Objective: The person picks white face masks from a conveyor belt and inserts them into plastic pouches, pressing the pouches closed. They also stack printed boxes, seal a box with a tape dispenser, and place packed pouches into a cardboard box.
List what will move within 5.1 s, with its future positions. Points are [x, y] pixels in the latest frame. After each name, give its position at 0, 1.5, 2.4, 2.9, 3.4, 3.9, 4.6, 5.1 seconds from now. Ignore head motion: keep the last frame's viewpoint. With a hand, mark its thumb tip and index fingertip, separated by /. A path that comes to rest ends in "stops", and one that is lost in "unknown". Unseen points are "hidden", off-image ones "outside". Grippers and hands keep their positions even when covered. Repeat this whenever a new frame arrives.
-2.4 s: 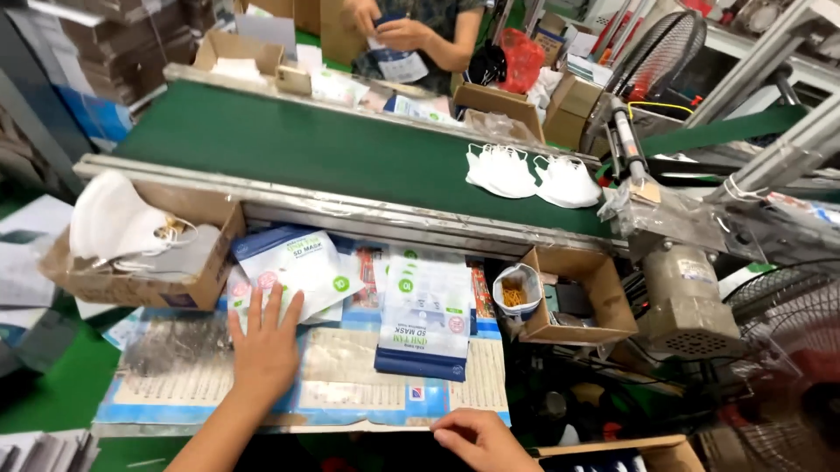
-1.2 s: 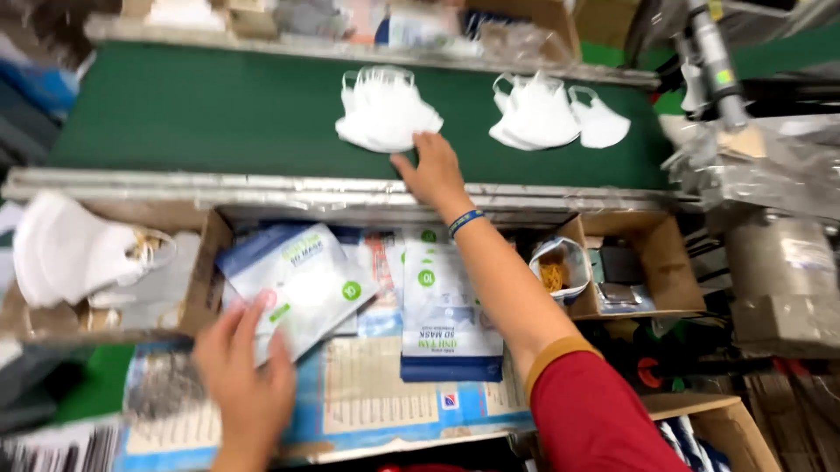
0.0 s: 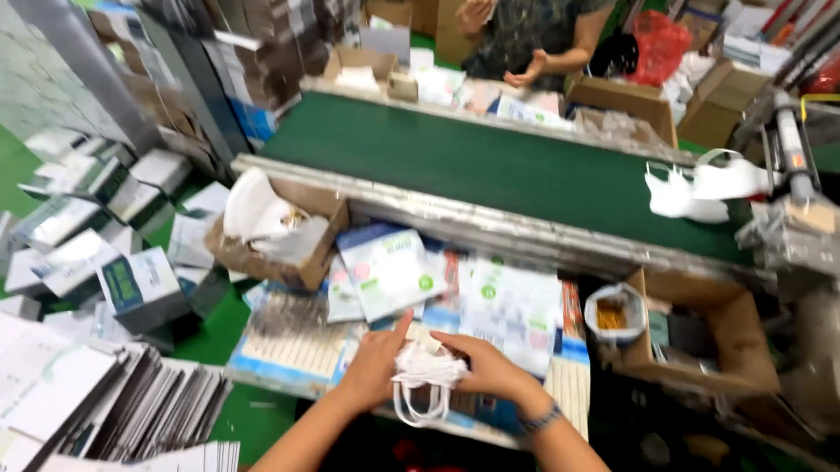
stack of white face masks: [425, 371] outside [404, 392] hidden hidden hidden hidden hidden
white and blue plastic pouch: [509, 334] [502, 364] [474, 392] outside [470, 450] [392, 330] [353, 280] [365, 262]
left hand: [420, 378]/[401, 308] outside/[461, 458] [429, 403]/[433, 405] outside [452, 426]/[445, 392] [351, 289]/[346, 284] [335, 299]/[323, 272] [310, 329]/[288, 311]
right hand: [447, 386]/[431, 339] [497, 408]/[498, 391] [421, 419]/[421, 379] outside/[407, 434] [469, 425]/[477, 428] [433, 291]/[446, 308] [381, 333]/[403, 296] [374, 373]/[378, 376]

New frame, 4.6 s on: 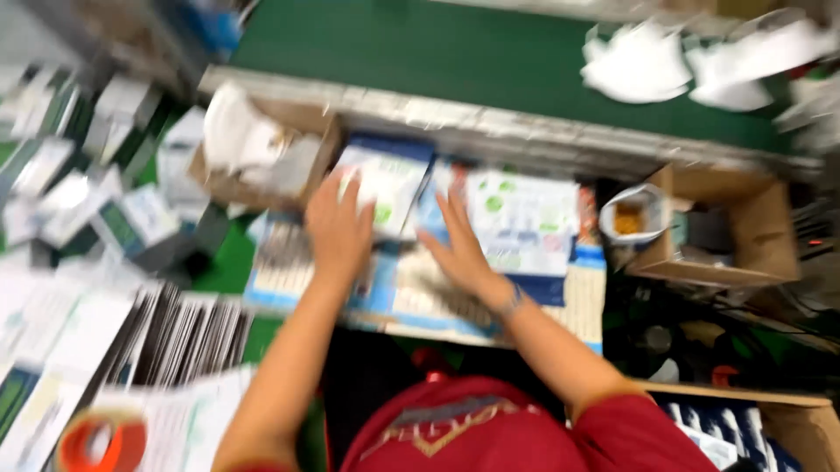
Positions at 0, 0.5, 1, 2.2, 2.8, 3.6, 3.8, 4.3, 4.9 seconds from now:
white and blue plastic pouch: [383, 184] [398, 164] stops
stack of white face masks: [637, 63] [637, 63] [637, 63] [637, 63] [637, 63] [637, 63] [637, 63] [530, 32] [520, 22]
left hand: [371, 205]/[354, 178] [345, 239]/[318, 222] [351, 244]/[329, 230] [346, 243]/[328, 231] [344, 244]/[327, 230] [332, 255]/[318, 243] unknown
right hand: [422, 236]/[440, 196] [418, 274]/[421, 277] [437, 271]/[440, 279] [431, 270]/[434, 278] [431, 273]/[434, 280] [540, 171]/[538, 165] [588, 107]/[609, 75] [533, 67]/[559, 53] [530, 55]/[567, 28]

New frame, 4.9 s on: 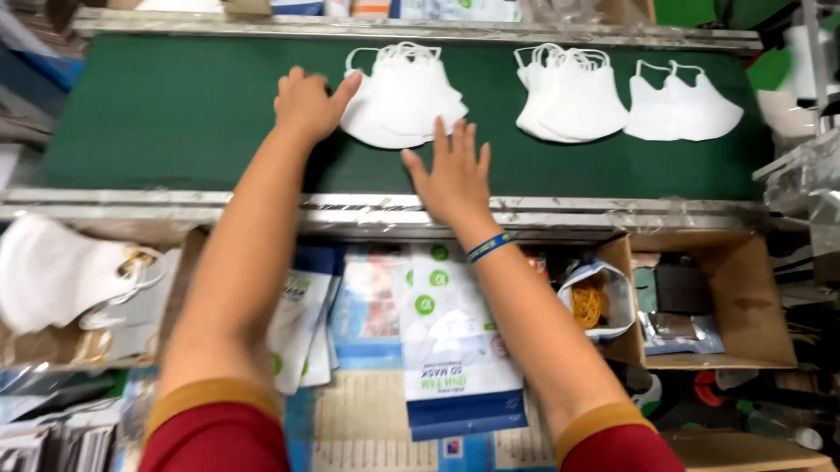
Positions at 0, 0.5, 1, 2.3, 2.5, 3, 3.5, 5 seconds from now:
stack of white face masks: [403, 100] [390, 171] outside outside outside [403, 423] hidden hidden
white and blue plastic pouch: [459, 361] [459, 361] [459, 361] [484, 400] [478, 420] [471, 449] [403, 443] outside
left hand: [359, 82]/[328, 93] [371, 217]/[323, 124] outside/[313, 441] outside outside [384, 458]/[383, 429] [371, 460]/[394, 437] outside
right hand: [406, 155]/[448, 116] [449, 198]/[448, 155] outside/[345, 461] [479, 457]/[461, 436] [463, 458]/[438, 451] outside outside outside

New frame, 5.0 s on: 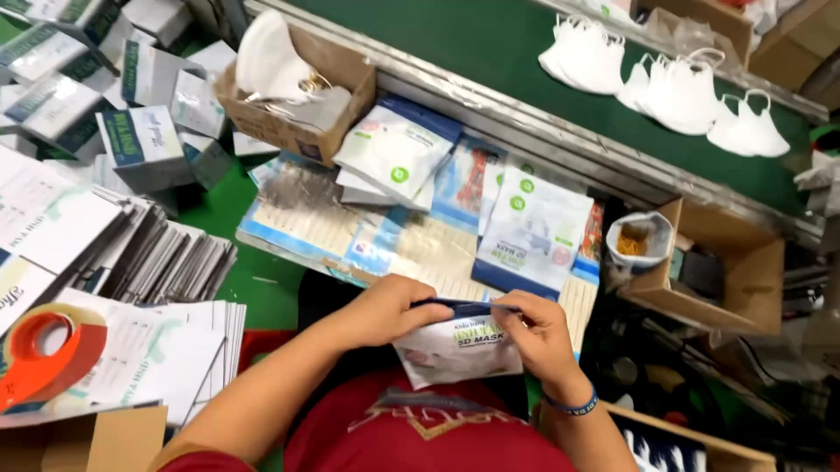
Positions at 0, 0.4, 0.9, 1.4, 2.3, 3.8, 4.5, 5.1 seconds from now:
white and blue plastic pouch: [459, 344] [429, 240] [416, 161] [423, 199] hidden hidden hidden hidden
stack of filled mask pouches: [394, 159] [394, 159] [406, 170] [426, 223] [261, 354] [8, 460] hidden hidden
stack of white face masks: [673, 96] [673, 96] [673, 96] [673, 96] [673, 96] [673, 96] [673, 96] outside
left hand: [446, 318]/[429, 319] [399, 168]/[391, 167] [414, 187]/[380, 146] [394, 274]/[354, 168] [193, 383]/[217, 329] outside [383, 234]/[381, 216] [489, 126]/[491, 100]
right hand: [498, 314]/[493, 311] [486, 192]/[494, 217] [443, 157]/[435, 163] [441, 261]/[462, 208] [353, 406]/[313, 323] [408, 426]/[383, 384] [562, 141]/[576, 123] [536, 92]/[557, 84]

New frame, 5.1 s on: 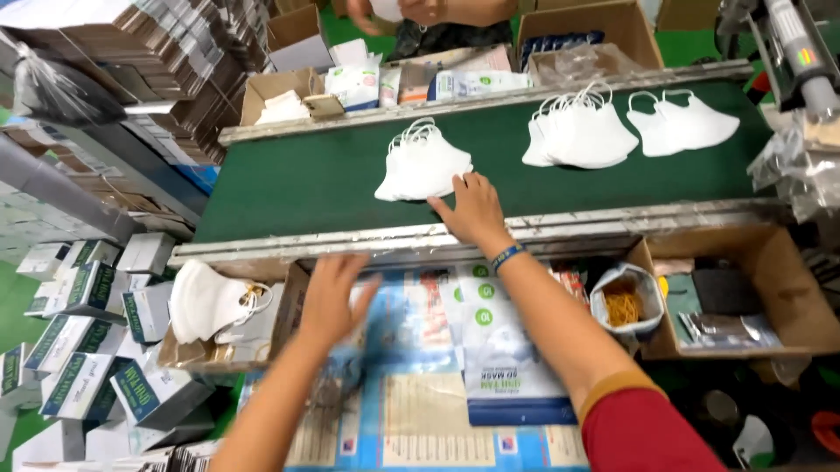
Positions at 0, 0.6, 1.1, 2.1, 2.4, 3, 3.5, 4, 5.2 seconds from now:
stack of white face masks: [423, 167] [420, 174] [333, 429] outside outside outside outside hidden hidden
white and blue plastic pouch: [514, 364] [514, 364] [514, 364] [541, 369] [542, 368] [567, 422] [513, 417] outside [342, 373]
left hand: [377, 283]/[366, 256] [431, 201]/[406, 167] [380, 425]/[358, 364] outside/[401, 436] outside [450, 471]/[464, 454] [448, 466]/[458, 440] outside [336, 348]/[331, 314]
right hand: [432, 201]/[455, 177] [470, 182]/[491, 162] [397, 427]/[390, 388] [540, 464]/[533, 444] [540, 442]/[537, 432] [515, 449]/[499, 430] outside/[447, 455] outside [437, 347]/[441, 308]

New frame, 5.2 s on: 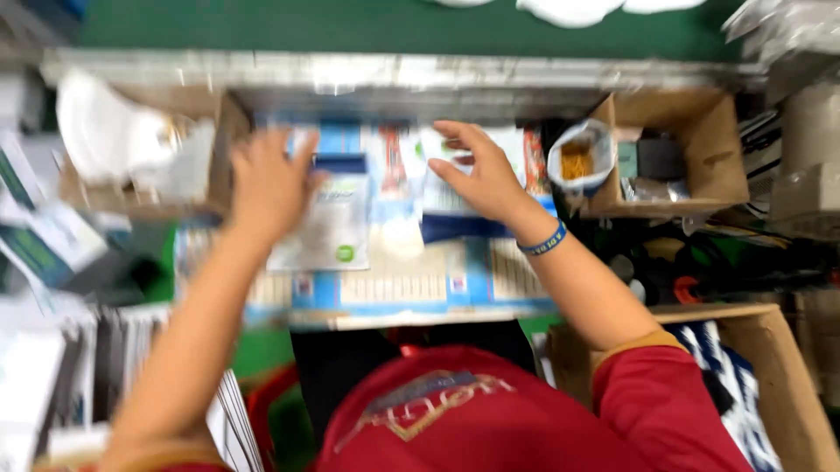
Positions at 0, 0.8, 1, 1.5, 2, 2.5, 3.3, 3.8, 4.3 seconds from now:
white and blue plastic pouch: [322, 214] [344, 185] stops
stack of white face masks: [571, 10] outside outside [445, 182] [419, 273] [435, 274] [499, 325] [463, 280] [437, 271]
white and blue plastic pouch: [470, 190] [470, 190] [470, 190] [470, 190] [470, 190] [470, 190] [501, 193] [512, 230] [506, 234]
left hand: [321, 176]/[313, 137] [403, 29]/[370, 28] [449, 18]/outside [425, 220]/[393, 122] [423, 286]/[401, 237] [417, 283]/[410, 253] [503, 311]/[501, 288] [460, 268]/[474, 248] [452, 264]/[457, 255]
right hand: [433, 166]/[436, 128] [454, 32]/[469, 11] [457, 28]/[466, 18] [473, 236]/[455, 209] [426, 278]/[429, 244] [439, 284]/[435, 264] [518, 236]/[521, 223] [512, 236]/[497, 231] [466, 267]/[462, 235]

